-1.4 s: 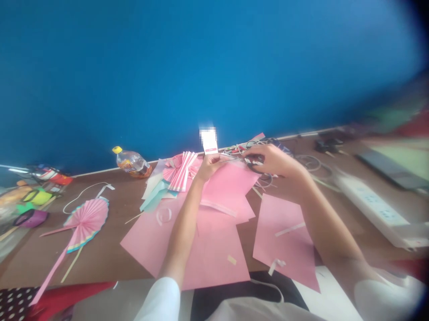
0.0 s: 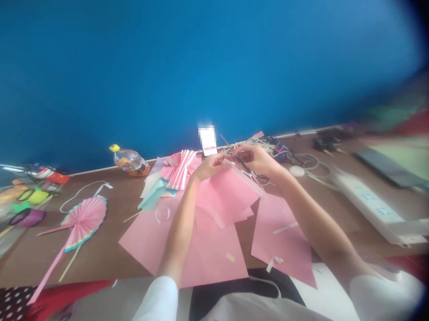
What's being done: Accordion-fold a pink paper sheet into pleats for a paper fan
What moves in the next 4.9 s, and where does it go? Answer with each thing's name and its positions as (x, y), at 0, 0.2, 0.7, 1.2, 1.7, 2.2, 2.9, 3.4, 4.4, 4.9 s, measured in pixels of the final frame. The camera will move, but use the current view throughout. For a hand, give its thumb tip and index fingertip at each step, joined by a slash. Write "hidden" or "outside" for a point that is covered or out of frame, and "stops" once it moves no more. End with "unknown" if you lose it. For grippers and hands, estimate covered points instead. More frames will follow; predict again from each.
pink paper sheet with taped edges: (229, 194) (229, 193) (221, 198) stops
dark-handled scissors: (238, 158) (239, 157) (240, 156) (238, 158) (238, 163) (239, 163) (240, 168) (245, 168) (255, 169) (255, 169)
left hand: (232, 167)/(234, 162) (230, 165)/(232, 161) (215, 152)/(218, 154) (224, 156)/(221, 158) (222, 159)/(223, 162) (224, 157)/(222, 161) (222, 153)/(223, 153) (230, 155)/(227, 155) (239, 153)/(236, 151) (234, 155)/(237, 151)
right hand: (234, 166)/(234, 158) (237, 164)/(236, 156) (249, 157)/(239, 150) (249, 161)/(238, 155) (247, 165)/(239, 161) (247, 166)/(239, 161) (250, 170)/(241, 166) unknown

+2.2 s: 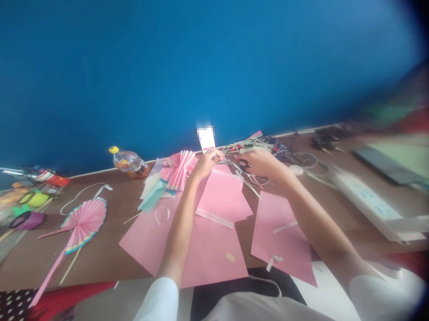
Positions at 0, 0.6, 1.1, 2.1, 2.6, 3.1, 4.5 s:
dark-handled scissors: (238, 163) (239, 168) (244, 168) (254, 169) (254, 169) hidden (269, 165)
left hand: (223, 157)/(221, 161) (221, 153)/(222, 154) (229, 155)/(226, 155) (237, 153)/(235, 151) (233, 155)/(236, 151) (224, 154)/(229, 152) (235, 146)/(234, 152)

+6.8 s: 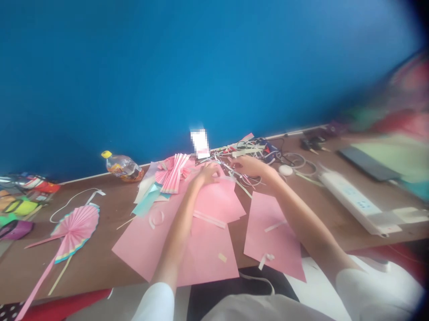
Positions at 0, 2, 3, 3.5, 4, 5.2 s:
pink paper sheet with taped edges: (216, 200) (239, 164) (250, 160) (254, 149) stops
left hand: (219, 181)/(220, 177) (212, 185)/(206, 187) (226, 171)/(223, 168) (228, 177)/(229, 178) (239, 179)/(238, 180) (240, 180)/(237, 173)
right hand: (238, 168)/(232, 169) (251, 145)/(248, 144) (269, 141)/(263, 142) (279, 133)/(272, 131) (281, 130)/(274, 127) (278, 131)/(271, 128)

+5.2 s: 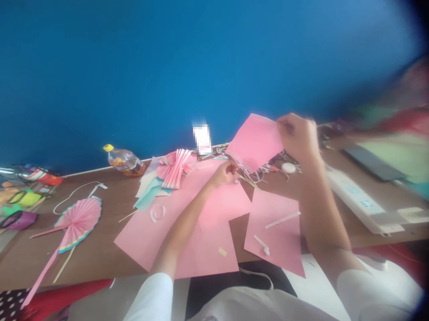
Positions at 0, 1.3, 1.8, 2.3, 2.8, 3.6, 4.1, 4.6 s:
pink paper sheet with taped edges: (255, 143) (204, 206) (212, 199) (226, 190) (233, 190) (228, 188) (220, 189) (220, 189)
left hand: (242, 176)/(238, 170) (199, 179)/(203, 177) (216, 170)/(217, 166) (217, 164)/(213, 168) (223, 165)/(221, 165) (221, 160)/(221, 160) (222, 161)/(223, 162) (221, 163)/(222, 163)

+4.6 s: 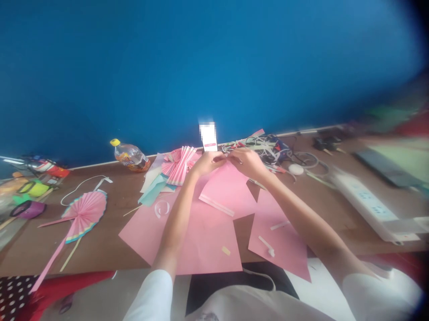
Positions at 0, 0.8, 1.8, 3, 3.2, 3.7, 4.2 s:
pink paper sheet with taped edges: (225, 188) (226, 188) (236, 174) (237, 184) stops
left hand: (227, 161)/(228, 162) (225, 154)/(224, 157) (211, 150)/(210, 154) (229, 154)/(230, 155) stops
right hand: (231, 158)/(228, 161) (232, 156)/(230, 154) (242, 148)/(243, 142) (232, 157)/(229, 159) stops

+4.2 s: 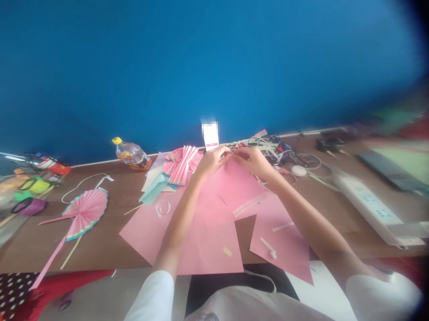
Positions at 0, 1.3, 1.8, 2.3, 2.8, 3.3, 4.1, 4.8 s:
pink paper sheet with taped edges: (239, 186) (240, 187) (239, 181) (239, 170) (255, 169) (233, 179) (226, 198) (233, 198)
white tape backing strip: hidden hidden (221, 150) (191, 142) (129, 154) (132, 168) (136, 191) (136, 191)
left hand: (232, 155)/(232, 155) (231, 154)/(231, 157) (221, 147)/(222, 150) (176, 139)/(178, 140) (140, 150)/(140, 149) (161, 151)/(158, 149) (217, 186)/(215, 176) (219, 161)/(218, 164)
right hand: (235, 157)/(230, 158) (235, 159)/(230, 160) (239, 157)/(236, 158) (258, 149)/(253, 148) (255, 147)/(254, 145) (241, 155)/(242, 153) (233, 159)/(230, 156) (226, 161)/(225, 162)

